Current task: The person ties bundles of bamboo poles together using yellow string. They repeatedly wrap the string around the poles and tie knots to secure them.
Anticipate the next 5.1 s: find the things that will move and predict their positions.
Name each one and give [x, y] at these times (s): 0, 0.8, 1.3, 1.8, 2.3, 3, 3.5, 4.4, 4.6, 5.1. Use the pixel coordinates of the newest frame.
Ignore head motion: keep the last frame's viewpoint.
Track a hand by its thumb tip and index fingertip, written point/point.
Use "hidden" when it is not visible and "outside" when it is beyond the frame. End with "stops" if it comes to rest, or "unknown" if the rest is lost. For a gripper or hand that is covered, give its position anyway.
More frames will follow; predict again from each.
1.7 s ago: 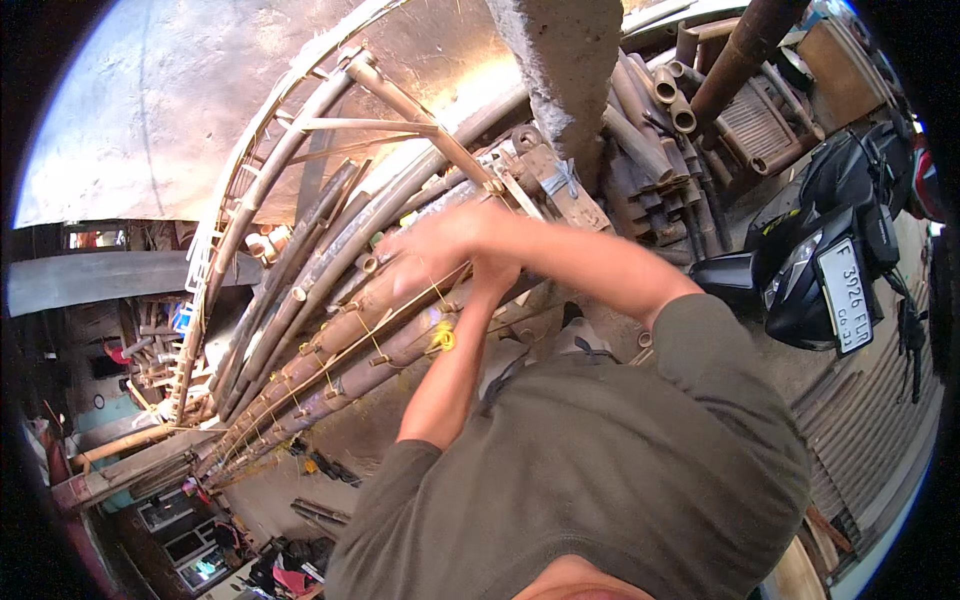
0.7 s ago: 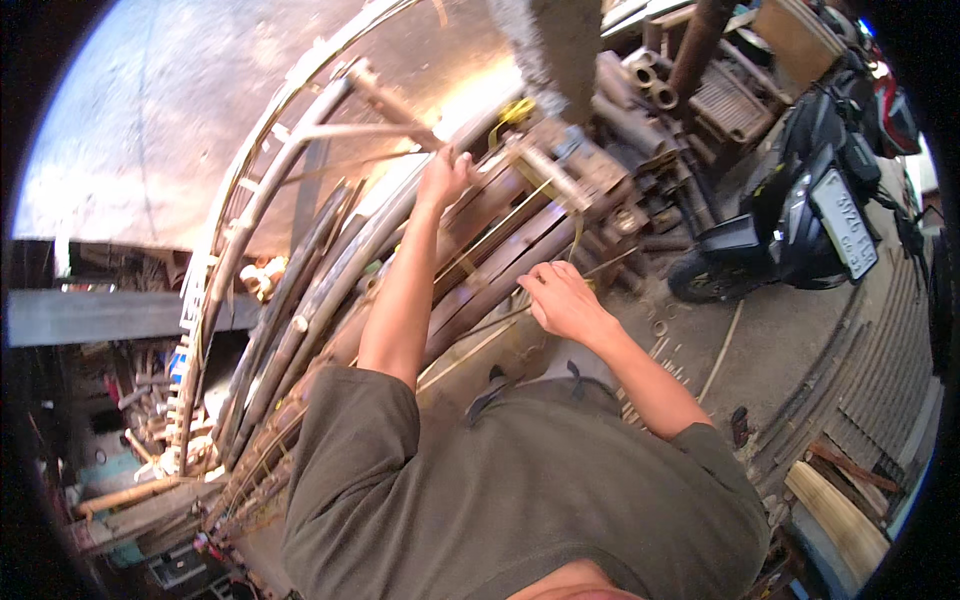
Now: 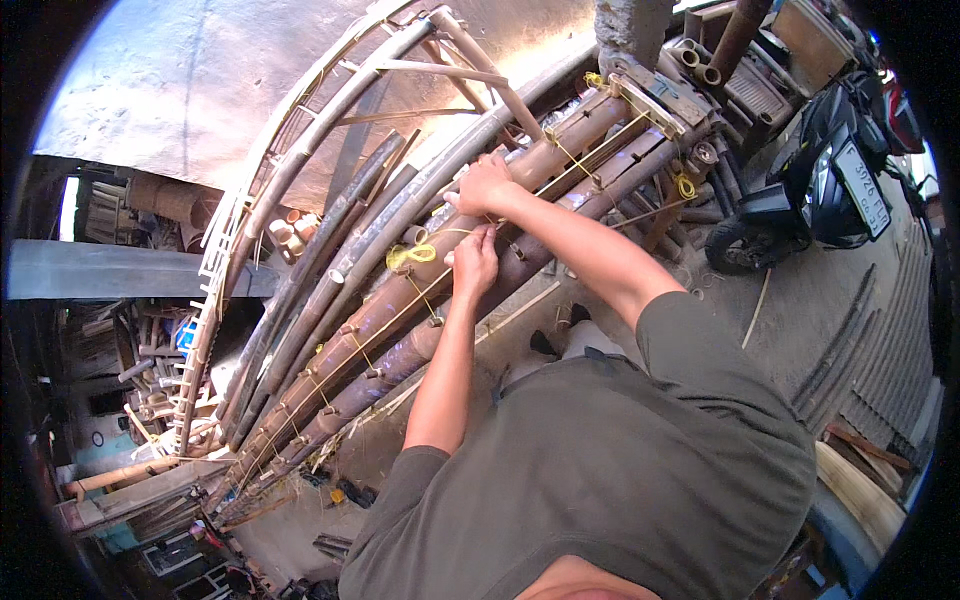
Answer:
yellow string bundle: [408, 256] [443, 169] [444, 197] hidden hidden hidden hidden hidden hidden hidden
yellow string bundle: hidden hidden [259, 271] [469, 381] [552, 278] stops
yellow string bundle: hidden hidden hidden hidden hidden [305, 393] [323, 232] hidden hidden hidden
yellow string bundle: hidden hidden hidden hidden hidden [318, 339] [489, 354] hidden hidden hidden
yellow string bundle: hidden hidden hidden hidden hidden hidden [317, 360] [290, 372] [300, 381] [328, 405]
left hand: [490, 230]/[494, 229] [434, 190]/[434, 191] [421, 296]/[417, 283] [403, 286]/[414, 285] [358, 269]/[362, 265] [366, 346]/[372, 340] [336, 290]/[341, 289] [326, 383]/[333, 375] [329, 386]/[335, 381] [315, 330]/[317, 328]
right hand: [440, 199]/[457, 192] [481, 359]/[472, 346] [342, 298]/[349, 301] [423, 383]/[448, 376] [396, 419]/[400, 413] [307, 337]/[325, 346] [498, 355]/[473, 358] [276, 376]/[294, 373] [329, 448]/[348, 445] [336, 446]/[344, 439]

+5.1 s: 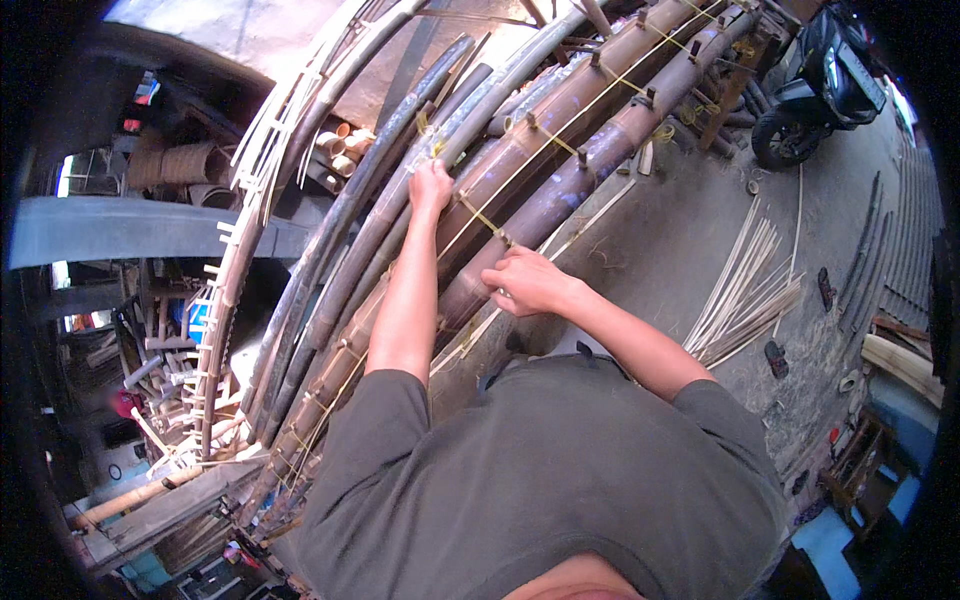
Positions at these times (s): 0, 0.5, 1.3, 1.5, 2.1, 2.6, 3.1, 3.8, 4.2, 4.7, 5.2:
yellow string bundle: [489, 231] [541, 259] stops
yellow string bundle: hidden [381, 290] [359, 209] [383, 219] [398, 233] [398, 233] [398, 233] hidden hidden hidden hidden
yellow string bundle: hidden hidden [420, 370] [617, 289] [454, 381] [454, 381] [454, 381] hidden hidden hidden hidden
yellow string bundle: hidden hidden hidden hidden [290, 377] [396, 414] hidden hidden hidden hidden hidden
yellow string bundle: hidden hidden hidden hidden hidden [356, 301] [350, 267] hidden hidden hidden hidden
yellow string bundle: hidden hidden hidden hidden hidden hidden hidden [373, 433] [339, 376] [309, 317] hidden
yellow string bundle: hidden hidden hidden hidden hidden hidden hidden hidden [255, 387] [373, 451] [454, 439]
left hand: [442, 163]/[438, 169] [428, 292]/[420, 280] [364, 222]/[374, 222] [383, 224]/[385, 224] [380, 339]/[374, 325] [366, 340]/[374, 338] [338, 288]/[338, 281] [351, 385]/[346, 377] [334, 391]/[338, 385] [289, 344]/[296, 339] [294, 443]/[290, 442]
right hand: [493, 302]/[503, 290] [389, 306]/[390, 310] [436, 360]/[450, 365] [616, 278]/[596, 279] [317, 372]/[326, 371] [390, 422]/[411, 417] [367, 387]/[374, 375] [307, 418]/[309, 421] [278, 404]/[301, 406] [375, 447]/[387, 440] [460, 451]/[444, 443]

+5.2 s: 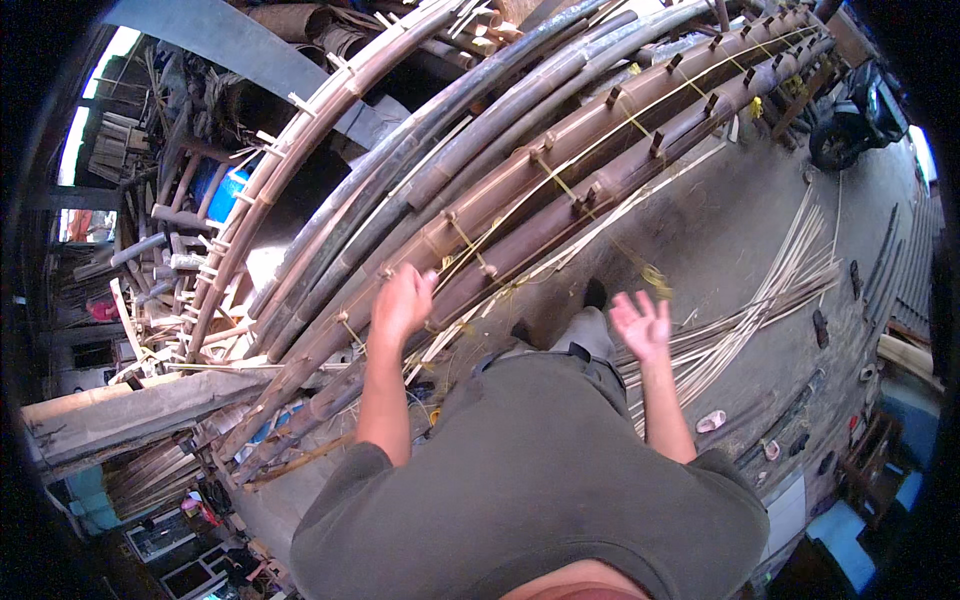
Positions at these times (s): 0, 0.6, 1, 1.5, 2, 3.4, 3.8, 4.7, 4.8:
yellow string bundle: hidden [506, 216] [390, 294] [423, 162] [443, 207] hidden hidden hidden hidden
yellow string bundle: hidden hidden hidden hidden hidden hidden [290, 339] [359, 258] [364, 261]
yellow string bundle: hidden hidden hidden hidden hidden hidden hidden [421, 387] [506, 376]
left hand: [434, 269]/[416, 275] [478, 250]/[465, 240] [462, 243]/[462, 242] [431, 167]/[434, 168] [403, 295]/[401, 294] [341, 301]/[346, 302] [371, 337]/[373, 327] [359, 265]/[359, 265] [358, 269]/[355, 269]
right hand: [661, 296]/[641, 288] [495, 244]/[484, 255] [407, 214]/[425, 231] [486, 326]/[505, 322] [447, 312]/[437, 319] [396, 381]/[392, 381] [308, 329]/[328, 321] [486, 353]/[482, 376] [558, 336]/[546, 359]

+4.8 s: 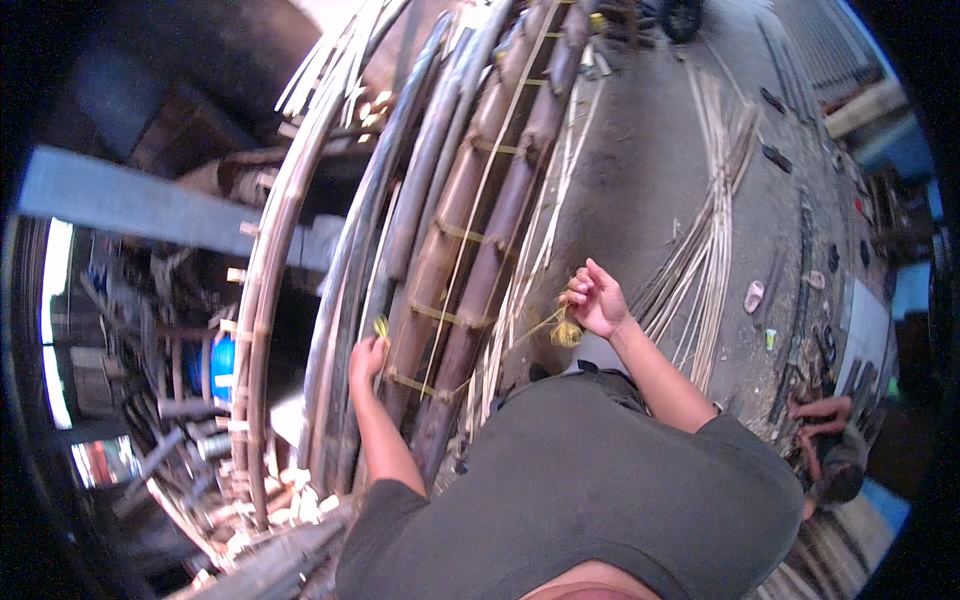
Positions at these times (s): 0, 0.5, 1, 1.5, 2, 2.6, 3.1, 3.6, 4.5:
yellow string bundle: [597, 22] [597, 22] [597, 22] [597, 22] [604, 27] [596, 20] [600, 26] [613, 39] [622, 44]
left hand: [379, 337]/[376, 342] [453, 181]/[441, 174] [596, 52]/[591, 50] [596, 26]/[593, 30] [602, 22]/[598, 28] [600, 20]/[603, 25] [594, 22]/[599, 30] [618, 39]/[625, 47] [649, 49]/[655, 58]
right hand: [584, 266]/[587, 291] [622, 255]/[623, 256] [632, 101]/[631, 104] [602, 26]/[599, 17] [600, 21]/[600, 26] [590, 11]/[590, 14] [594, 17]/[591, 18] [581, 9]/[581, 13] [587, 16]/[585, 21]

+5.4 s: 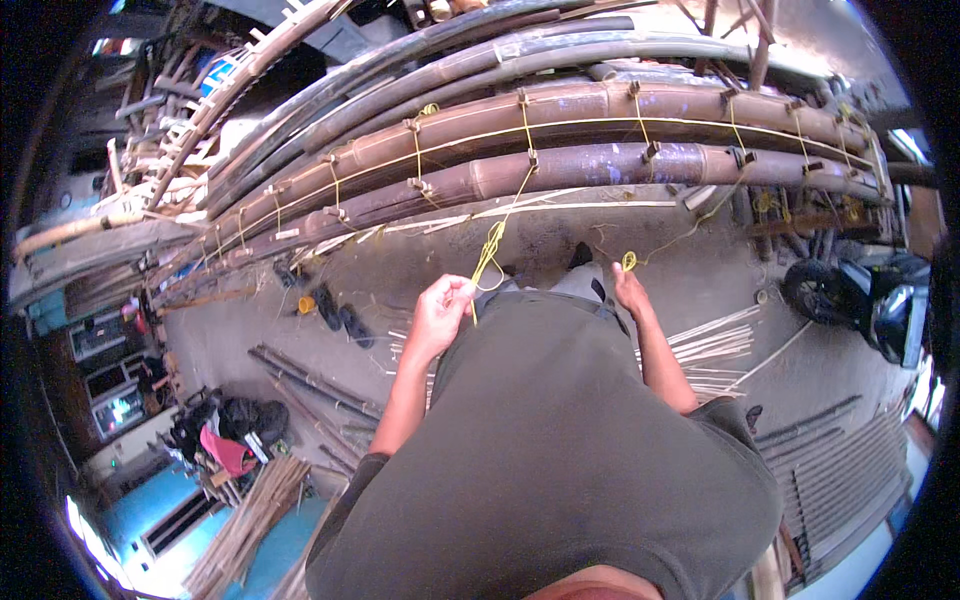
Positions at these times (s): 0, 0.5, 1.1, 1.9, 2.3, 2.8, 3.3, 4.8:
yellow string bundle: [489, 255] [481, 250] [519, 233] [413, 336] [496, 396] hidden hidden hidden
thin bamboo strip: hidden hidden hidden hidden hidden [629, 418] [620, 406] [675, 174]
left hand: [471, 294]/[472, 297] [463, 270]/[469, 262] [491, 243]/[488, 239] [384, 364]/[379, 359] [499, 400]/[495, 385] [579, 346]/[581, 333] [565, 324]/[587, 311] [350, 206]/[336, 218]
right hand: [616, 270]/[622, 275] [502, 225]/[501, 224] [549, 221]/[556, 218] [503, 231]/[486, 209] [575, 299]/[567, 295] [574, 383]/[569, 380] [594, 387]/[593, 389] [668, 139]/[671, 148]

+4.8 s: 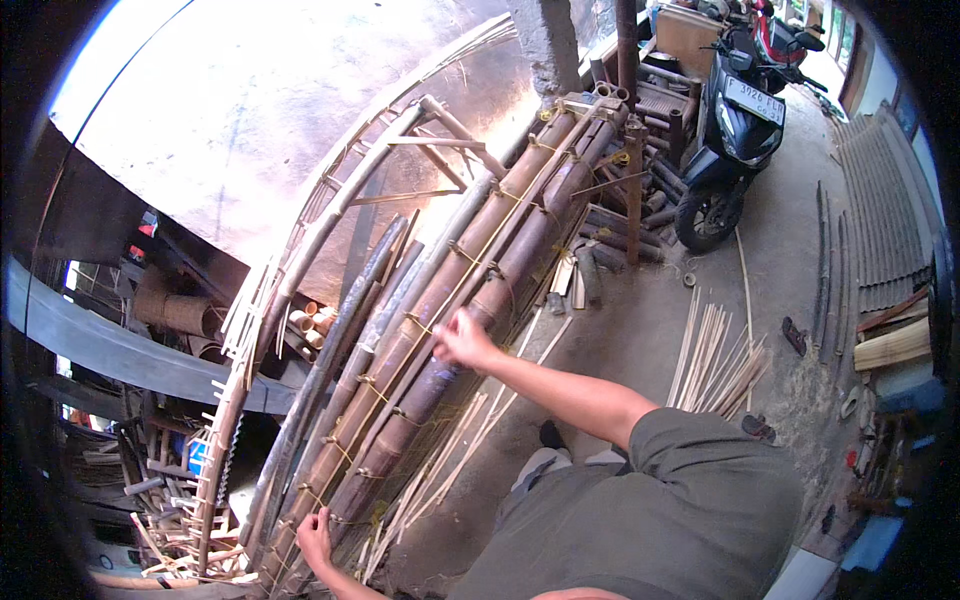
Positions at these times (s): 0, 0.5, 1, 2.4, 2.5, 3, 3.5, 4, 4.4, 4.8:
yellow string bundle: hidden hidden [544, 113] [544, 113] [544, 113] [544, 113] [544, 113] [522, 122] [621, 164] [633, 140]
yellow string bundle: hidden hidden [619, 150] [619, 150] [619, 150] [619, 150] [627, 131] [548, 132] [536, 99] [538, 107]
yellow string bundle: hidden hidden hidden [448, 126] [470, 135] [601, 202] hidden hidden hidden hidden
thin bamboo strip: [427, 352] [431, 336] [506, 204] [528, 153] [528, 150] [553, 123] stops
left hand: [325, 506]/[326, 519] [308, 479]/[301, 479] [515, 184]/[506, 178] [551, 161]/[548, 170] [552, 160]/[549, 169] [515, 132]/[520, 141] [580, 136]/[574, 139] [578, 125]/[580, 131] [551, 103]/[556, 107] [517, 125]/[502, 131]
right hand: [444, 322]/[453, 322] [522, 321]/[525, 330] [623, 261]/[624, 270] [498, 156]/[503, 158] [502, 152]/[511, 158] [586, 191]/[599, 200] [628, 125]/[621, 127] [540, 109]/[549, 117] [619, 158]/[626, 165] [601, 185]/[592, 182]

